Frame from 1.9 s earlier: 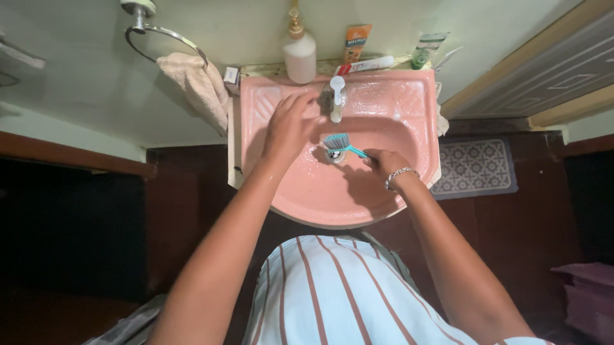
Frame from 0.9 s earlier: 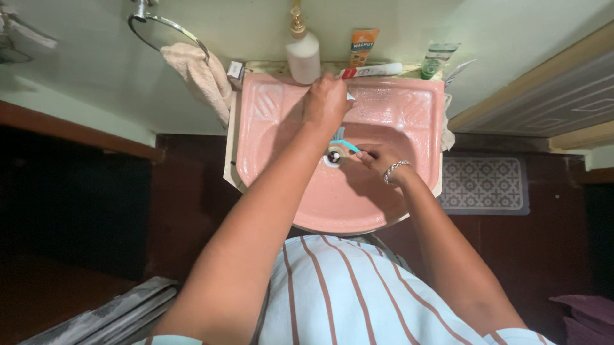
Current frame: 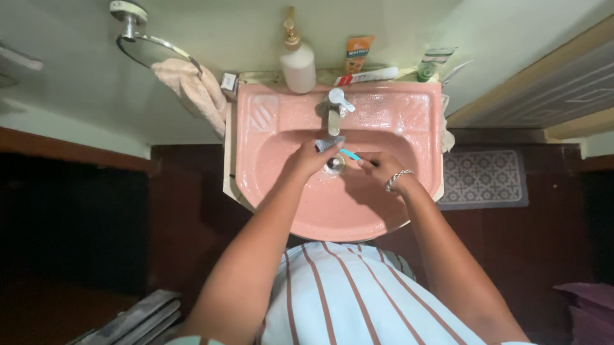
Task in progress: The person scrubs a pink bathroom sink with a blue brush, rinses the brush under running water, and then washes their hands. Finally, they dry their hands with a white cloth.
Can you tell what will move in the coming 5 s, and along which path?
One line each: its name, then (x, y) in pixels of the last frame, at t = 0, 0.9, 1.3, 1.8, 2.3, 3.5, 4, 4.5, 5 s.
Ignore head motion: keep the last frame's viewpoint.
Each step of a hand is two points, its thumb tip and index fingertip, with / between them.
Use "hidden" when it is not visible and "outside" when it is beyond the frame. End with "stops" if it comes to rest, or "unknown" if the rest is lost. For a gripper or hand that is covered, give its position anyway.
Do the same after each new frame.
turquoise scrub brush: (356, 158) (351, 159) (360, 159) (357, 157) (340, 170) (352, 189) (350, 163) (362, 159) (363, 162)
left hand: (341, 148)/(333, 153) (336, 135)/(334, 138) (331, 142)/(339, 145) (333, 139)/(336, 144) (308, 143)/(309, 142) (345, 141)/(342, 151) (330, 150)/(326, 149) (331, 142)/(334, 145) (327, 143)/(330, 143)
right hand: (360, 163)/(357, 157) (356, 163)/(353, 156) (360, 162)/(361, 155) (364, 160)/(360, 168) (333, 136)/(326, 139) (349, 137)/(335, 139) (356, 169)/(352, 162) (360, 152)/(351, 159) (356, 150)/(342, 155)

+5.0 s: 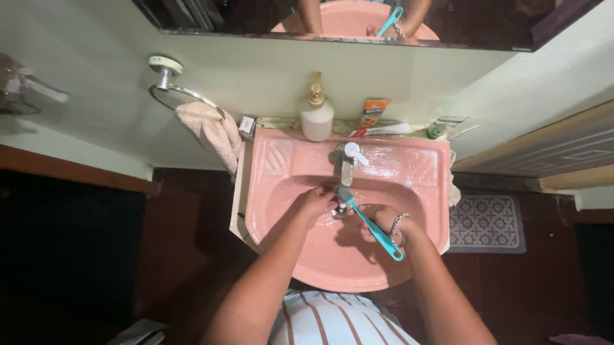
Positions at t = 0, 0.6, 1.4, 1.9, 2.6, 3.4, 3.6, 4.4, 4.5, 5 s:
turquoise scrub brush: (369, 223) (377, 219) (368, 211) (394, 217) (366, 214) (335, 227) (335, 230) (327, 231) (327, 233) (356, 240)
left hand: (332, 194)/(335, 192) (335, 193)/(340, 195) (328, 191)/(329, 192) (352, 193)/(353, 192) (318, 180)/(339, 195) (295, 197)/(305, 202) (293, 199)/(304, 204) (287, 194)/(299, 201) (288, 194)/(301, 201) (333, 190)/(342, 197)
right hand: (363, 211)/(348, 214) (374, 211)/(355, 213) (371, 217)/(362, 208) (400, 225)/(391, 217) (370, 212)/(363, 211) (314, 191)/(326, 200) (314, 192)/(330, 199) (366, 195)/(345, 180) (364, 195)/(347, 182) (373, 201)/(355, 197)

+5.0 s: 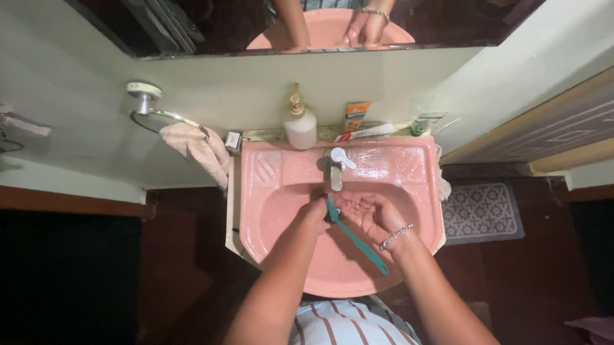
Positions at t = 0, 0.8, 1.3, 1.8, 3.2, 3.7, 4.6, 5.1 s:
turquoise scrub brush: (354, 238) (352, 241) (346, 260) (341, 247) (328, 257) (339, 252) (353, 219) (388, 227)
left hand: (327, 191)/(337, 197) (337, 188)/(338, 198) (331, 198)/(332, 202) (353, 182)/(355, 158) (344, 223)/(338, 227) (359, 201)/(345, 197) (330, 187)/(326, 180) (333, 235)/(333, 228)
right hand: (364, 198)/(346, 196) (362, 192)/(351, 193) (305, 194)/(298, 200) (356, 187)/(333, 190) (324, 201)/(328, 211) (352, 165)/(344, 164) (355, 234)/(356, 233) (390, 239)/(391, 221)

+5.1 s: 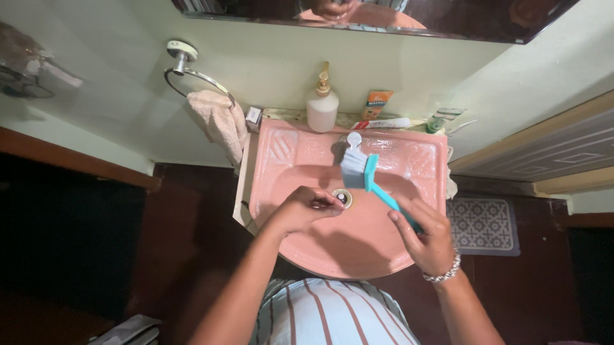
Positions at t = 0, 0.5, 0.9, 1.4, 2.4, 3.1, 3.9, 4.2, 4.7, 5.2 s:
turquoise scrub brush: (391, 203) (379, 203) (374, 223) (387, 228) (331, 223) (232, 192) (239, 186) (242, 183) stops
left hand: (336, 212)/(336, 207) (324, 219)/(325, 214) (307, 217)/(308, 216) (328, 233)/(329, 229) (333, 214)/(333, 217) (239, 181)/(229, 178) (242, 180)/(240, 177) (243, 174)/(240, 167) (242, 175)/(240, 172) (238, 176)/(235, 174)
right hand: (392, 215)/(395, 198) (388, 217)/(389, 206) (384, 236)/(383, 227) (394, 237)/(395, 232) (338, 247)/(338, 223) (389, 251)/(388, 238) (389, 251)/(388, 239) (386, 252)/(386, 239) (378, 249)/(377, 237) (374, 235)/(364, 233)

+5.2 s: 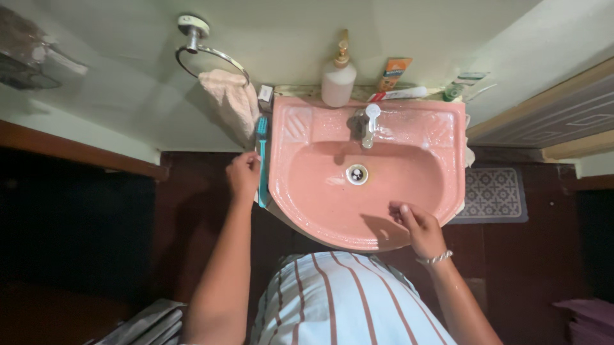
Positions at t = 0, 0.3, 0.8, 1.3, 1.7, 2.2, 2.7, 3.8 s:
left hand: (259, 156)/(256, 154) (302, 158)/(300, 151) (376, 140)/(376, 104) (381, 136)/(375, 112) (384, 131)/(370, 110) (383, 130)/(368, 113) (372, 135)/(368, 105) (394, 123)/(394, 124)
right hand: (402, 206)/(391, 205) (398, 173)/(376, 169) (389, 158)/(374, 148) (388, 159)/(373, 150) (384, 157)/(372, 150) (383, 161)/(372, 152) (387, 165)/(371, 152) (409, 106)/(402, 106)

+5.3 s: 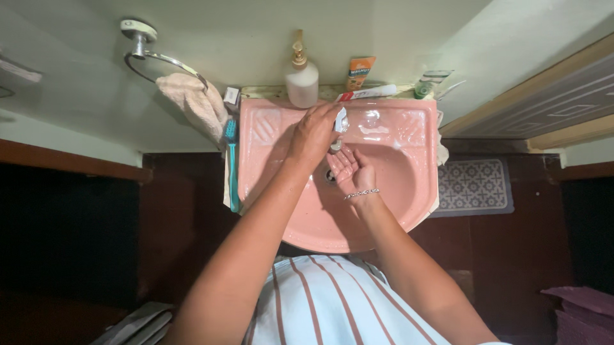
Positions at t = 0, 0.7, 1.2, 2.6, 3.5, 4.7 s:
left hand: (336, 136)/(339, 105) (349, 131)/(338, 107) (333, 127)/(343, 105) (338, 120)/(341, 110) (339, 123)/(341, 113) (338, 123)/(339, 121)
right hand: (356, 150)/(340, 145) (354, 154)/(343, 149) (356, 163)/(350, 160) (428, 143)/(426, 153) (421, 162)/(415, 158) (367, 152)/(346, 152)

